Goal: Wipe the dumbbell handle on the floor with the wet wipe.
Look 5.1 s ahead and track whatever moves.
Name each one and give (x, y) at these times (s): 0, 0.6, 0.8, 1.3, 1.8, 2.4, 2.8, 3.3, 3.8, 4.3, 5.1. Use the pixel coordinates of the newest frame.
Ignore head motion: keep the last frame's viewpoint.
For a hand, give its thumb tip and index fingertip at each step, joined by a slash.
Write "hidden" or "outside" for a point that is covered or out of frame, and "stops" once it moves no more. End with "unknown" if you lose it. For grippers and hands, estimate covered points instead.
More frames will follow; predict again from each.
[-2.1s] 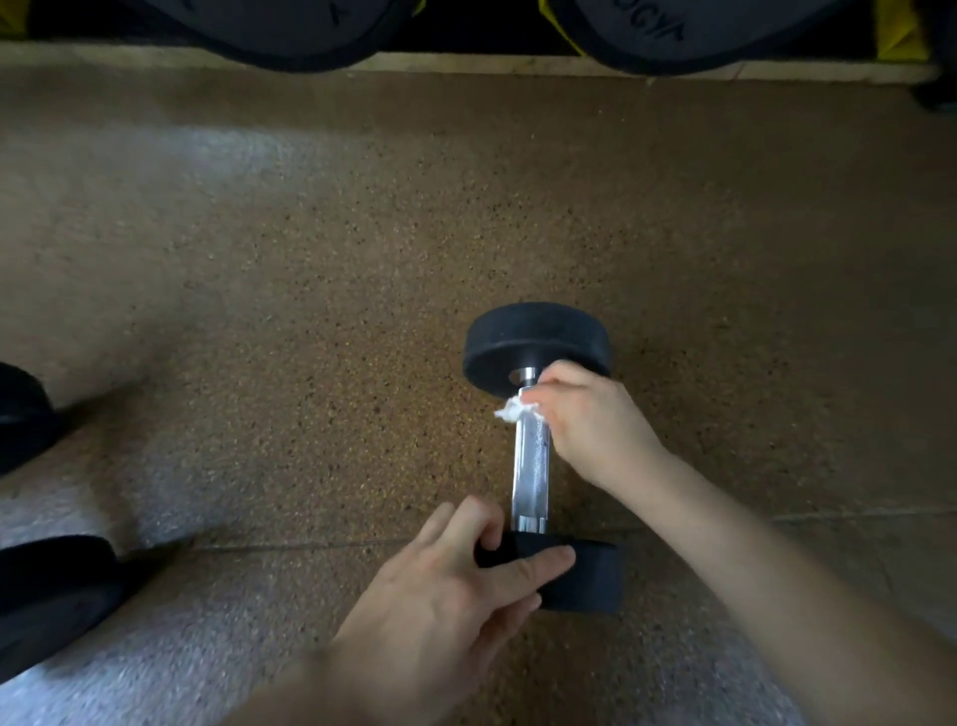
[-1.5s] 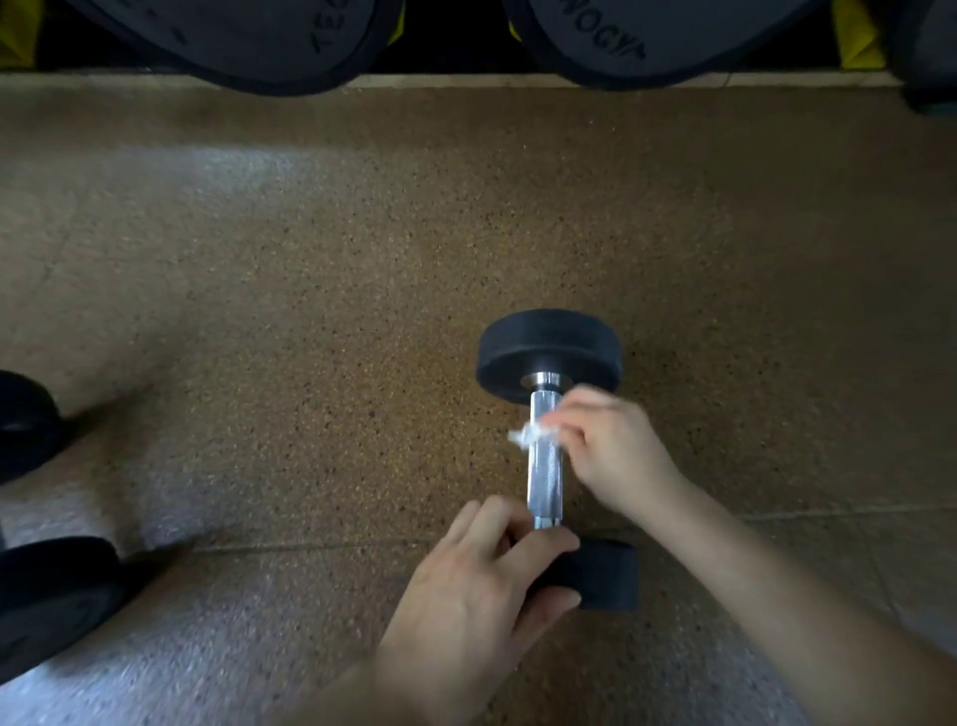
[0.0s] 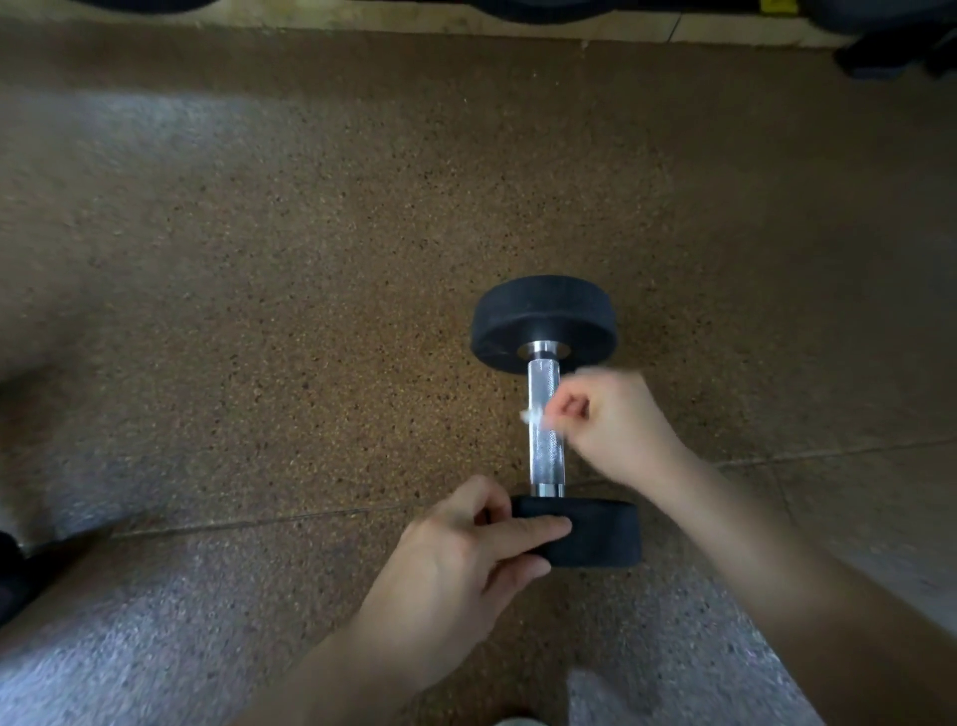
white wet wipe: (532, 416) (563, 375) (568, 411) (614, 468) (631, 470) (647, 366) (655, 374) (700, 460) (702, 395) (733, 390) (780, 418)
small black dumbbell with chrome handle: (546, 422) (589, 426) (602, 428) (641, 424) (647, 428) (670, 421) (693, 425) (727, 422) (751, 433) (788, 432) (792, 437)
left hand: (548, 561)/(567, 508) (610, 568)/(621, 524) (626, 566)/(638, 516) (677, 568)/(678, 518) (692, 566)/(694, 519) (729, 558)/(726, 515) (752, 561)/(757, 523) (789, 575)/(792, 519) (786, 574)/(819, 533) (855, 578)/(878, 545) (795, 427)/(798, 414)
right hand: (544, 411)/(552, 421) (577, 381)/(584, 397) (581, 408)/(587, 421) (626, 461)/(617, 463) (657, 468)/(649, 470) (663, 379)/(652, 378) (667, 377)/(662, 385) (704, 458)/(704, 466) (705, 394)/(706, 408) (741, 383)/(738, 395) (798, 416)/(788, 402)

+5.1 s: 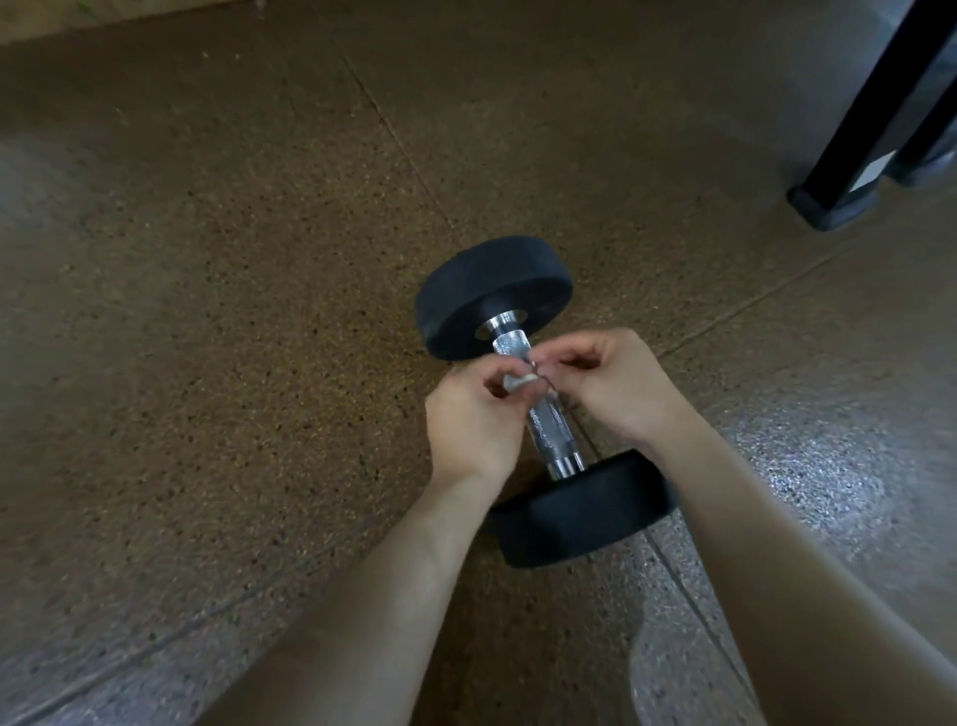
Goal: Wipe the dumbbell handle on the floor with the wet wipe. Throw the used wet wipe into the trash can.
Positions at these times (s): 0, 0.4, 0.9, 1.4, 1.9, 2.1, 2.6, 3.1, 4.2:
white wet wipe: (523, 379) (534, 417) (566, 447) (526, 371) (464, 419) (436, 440) (357, 500) hidden hidden
small black dumbbell with chrome handle: (538, 401) (538, 401) (519, 395) (518, 409) (497, 419) (463, 428) (379, 464) hidden hidden
left hand: (541, 382)/(537, 369) (535, 434)/(541, 429) (564, 439)/(568, 433) (529, 370)/(522, 375) (523, 373)/(506, 377) (490, 391)/(479, 391) (373, 475)/(360, 480) unknown
right hand: (542, 368)/(525, 357) (616, 396)/(610, 384) (505, 539)/(629, 432) (496, 556)/(622, 453) (507, 582)/(590, 466) (478, 609)/(537, 496) (396, 617)/(393, 578) unknown

